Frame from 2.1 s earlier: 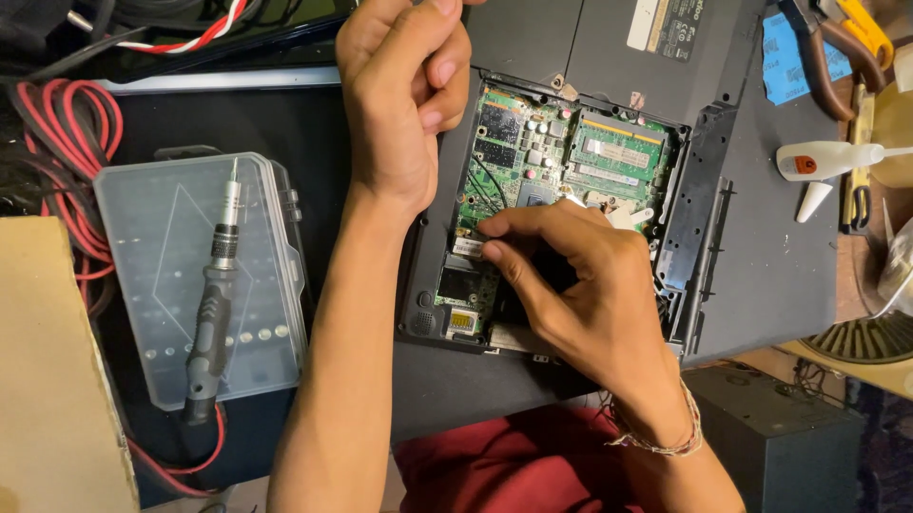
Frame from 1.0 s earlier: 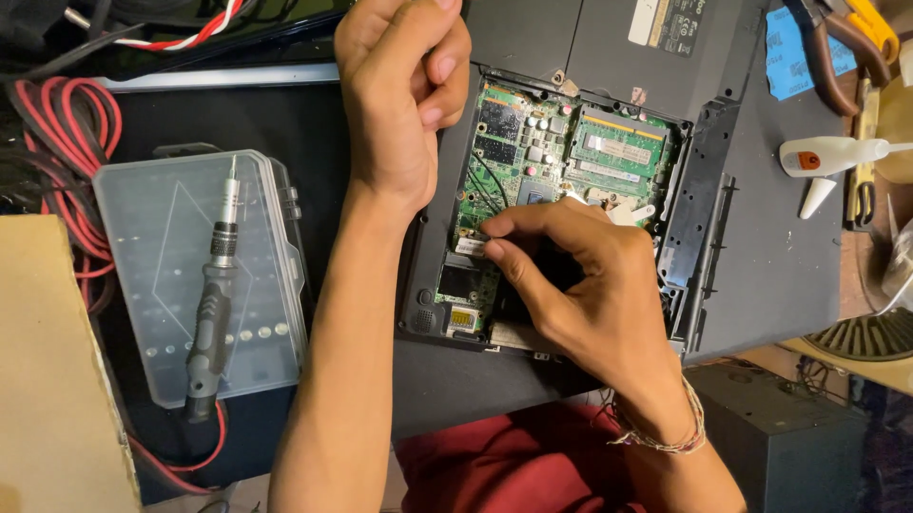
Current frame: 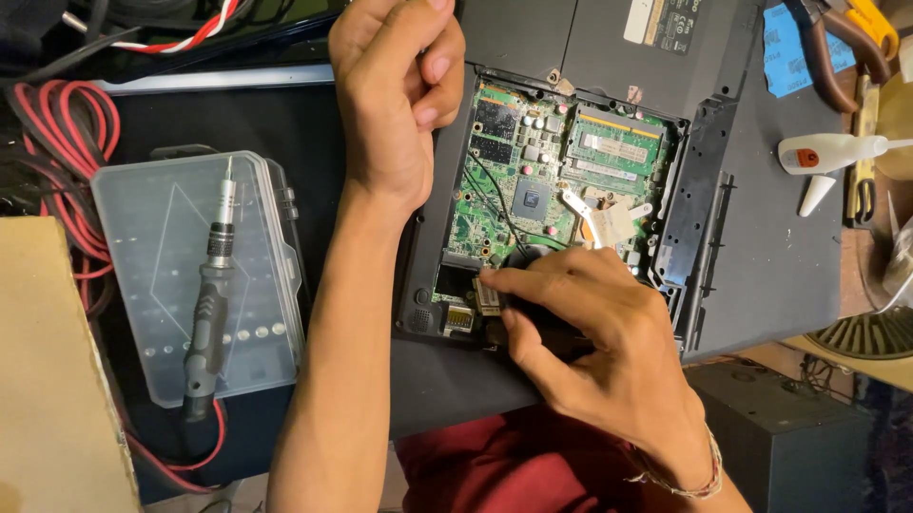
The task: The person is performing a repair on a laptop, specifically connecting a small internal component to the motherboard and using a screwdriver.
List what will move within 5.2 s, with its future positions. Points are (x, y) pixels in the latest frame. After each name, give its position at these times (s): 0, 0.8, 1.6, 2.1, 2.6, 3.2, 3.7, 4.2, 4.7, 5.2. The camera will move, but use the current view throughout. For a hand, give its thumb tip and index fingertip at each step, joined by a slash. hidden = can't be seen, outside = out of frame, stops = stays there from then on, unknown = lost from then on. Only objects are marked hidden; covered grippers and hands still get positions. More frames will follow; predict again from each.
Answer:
small wireless card with white label: (486, 295) (461, 289) (459, 283) stops
left hand: (433, 5)/(440, 39) (430, 1)/(430, 58) (428, 6)/(429, 66) (430, 6)/(430, 67) (428, 6)/(428, 71) (429, 9)/(431, 68) stops
right hand: (513, 324)/(490, 280) (466, 320)/(472, 304) (459, 310)/(473, 304) (458, 311)/(468, 300) (459, 319)/(476, 307) (460, 318)/(477, 304) (462, 314)/(479, 303) (474, 316)/(465, 284) (467, 319)/(477, 251) (465, 313)/(476, 269)

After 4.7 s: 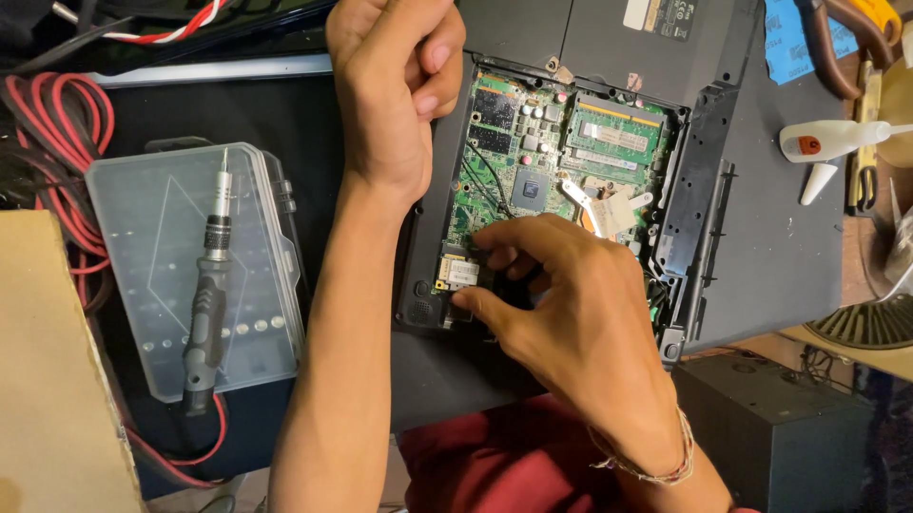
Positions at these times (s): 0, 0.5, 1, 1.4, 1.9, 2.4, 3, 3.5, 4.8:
small wireless card with white label: (458, 272) (460, 272) (458, 271) (457, 271) (458, 271) (464, 275) (460, 272) (410, 256) (410, 256)
left hand: outside/(434, 57) outside/(433, 51) outside/(435, 51) outside/(435, 39) outside/(442, 20) outside outside outside outside
right hand: (468, 311)/(478, 242) (465, 304)/(476, 260) (471, 300)/(477, 276) (472, 299)/(478, 276) (467, 294)/(474, 277) (505, 270)/(506, 248) (476, 282)/(491, 242) (635, 237)/(618, 243) outside

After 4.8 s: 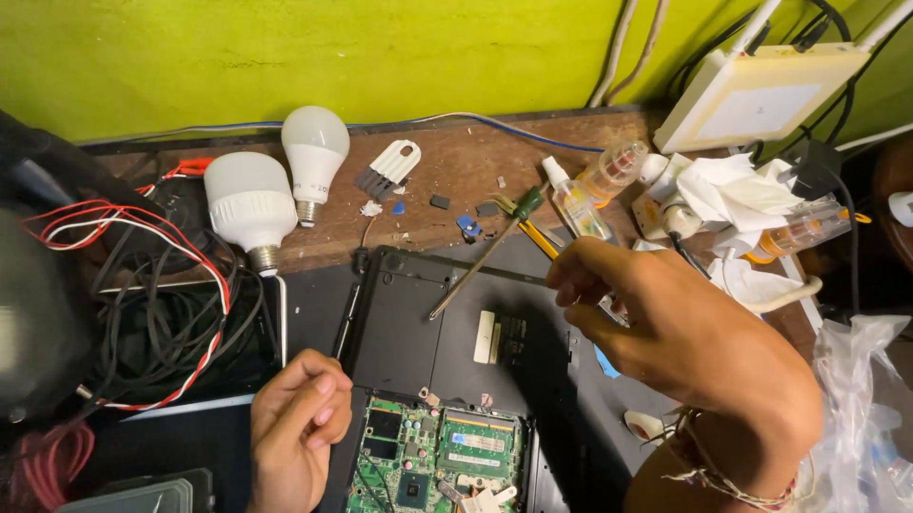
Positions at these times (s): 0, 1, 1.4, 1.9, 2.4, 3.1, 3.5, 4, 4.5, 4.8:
grey precision screwdriver: outside outside outside (298, 490) (437, 328) (554, 247) (548, 251) (536, 255) (556, 254) (541, 254)
green-handled screwdriver: (489, 252) (489, 252) (489, 252) (489, 252) (489, 252) (489, 252) (489, 252) (489, 252) (504, 266) (507, 264)
left hand: (324, 384)/(343, 389) (337, 398)/(355, 394) (366, 435)/(366, 447) outside (357, 324)/(322, 265) (416, 235)/(418, 225) (430, 241)/(438, 230) (437, 241)/(443, 228) (438, 243)/(450, 231) (430, 247)/(452, 243)
right hand: (576, 323)/(560, 299) (506, 219)/(496, 209) (383, 356)/(379, 344) (312, 463)/(289, 454) (417, 358)/(384, 303) (555, 263)/(551, 245) (543, 253)/(536, 243) (528, 252)/(531, 245) (555, 250)/(563, 248) (540, 251)/(538, 241)

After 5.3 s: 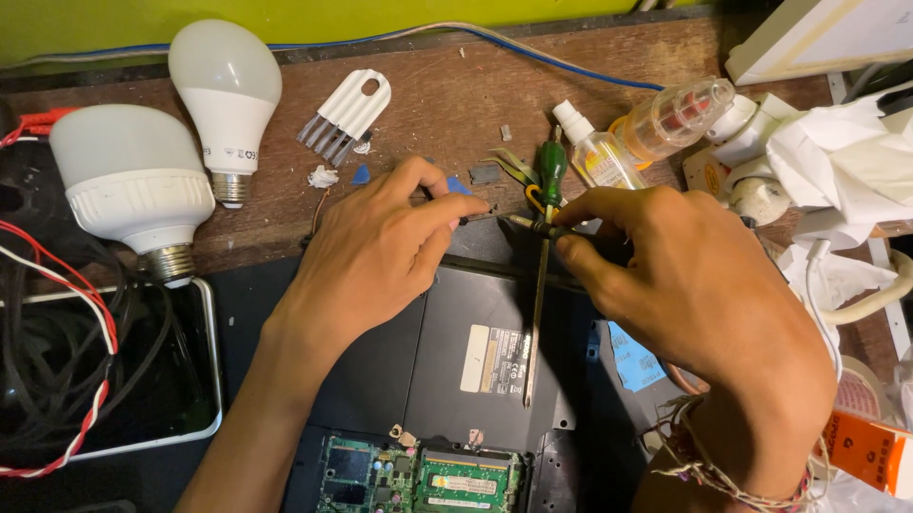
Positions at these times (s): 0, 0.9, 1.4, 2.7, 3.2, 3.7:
grey precision screwdriver: (573, 237) (579, 254) (679, 310) (710, 343) (713, 344) (714, 355)
tiny screw: hidden hidden (535, 292) (541, 329) stops
left hand: (443, 222)/(474, 212) (463, 237)/(475, 191) (505, 315)/(526, 289) (540, 358)/(519, 339) (538, 348)/(510, 339) (534, 339)/(498, 335)
right hand: (581, 254)/(571, 238) (592, 262)/(585, 259) (686, 308)/(641, 313) (700, 352)/(656, 337) (700, 356)/(661, 334) (689, 393)/(662, 348)

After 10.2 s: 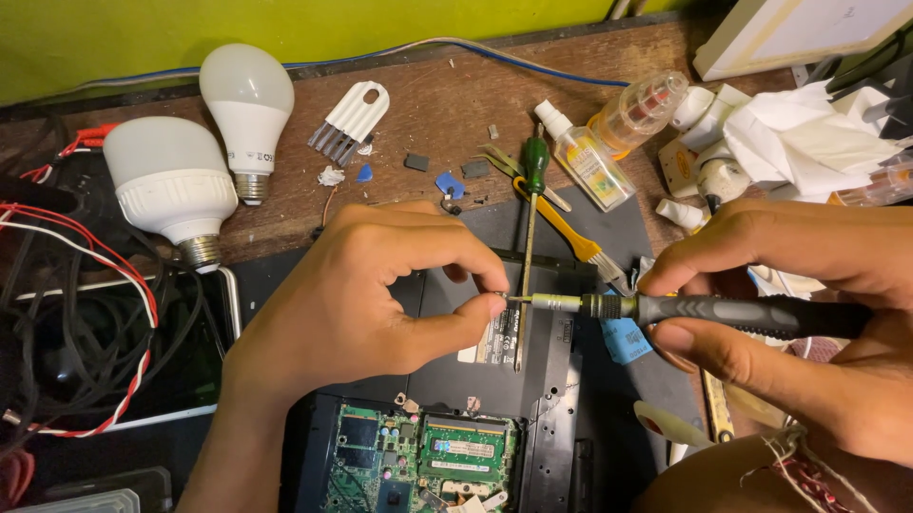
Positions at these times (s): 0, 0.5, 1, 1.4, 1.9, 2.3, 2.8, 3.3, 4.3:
grey precision screwdriver: hidden hidden hidden (684, 315) (697, 297) (677, 290) (635, 269) (631, 289) (603, 407)
left hand: (485, 314)/(492, 298) (488, 316)/(495, 299) (492, 320)/(497, 303) (487, 322)/(493, 305) (485, 320)/(493, 306) (465, 255)/(461, 260) (465, 237)/(468, 224) (487, 275)/(504, 263) outside

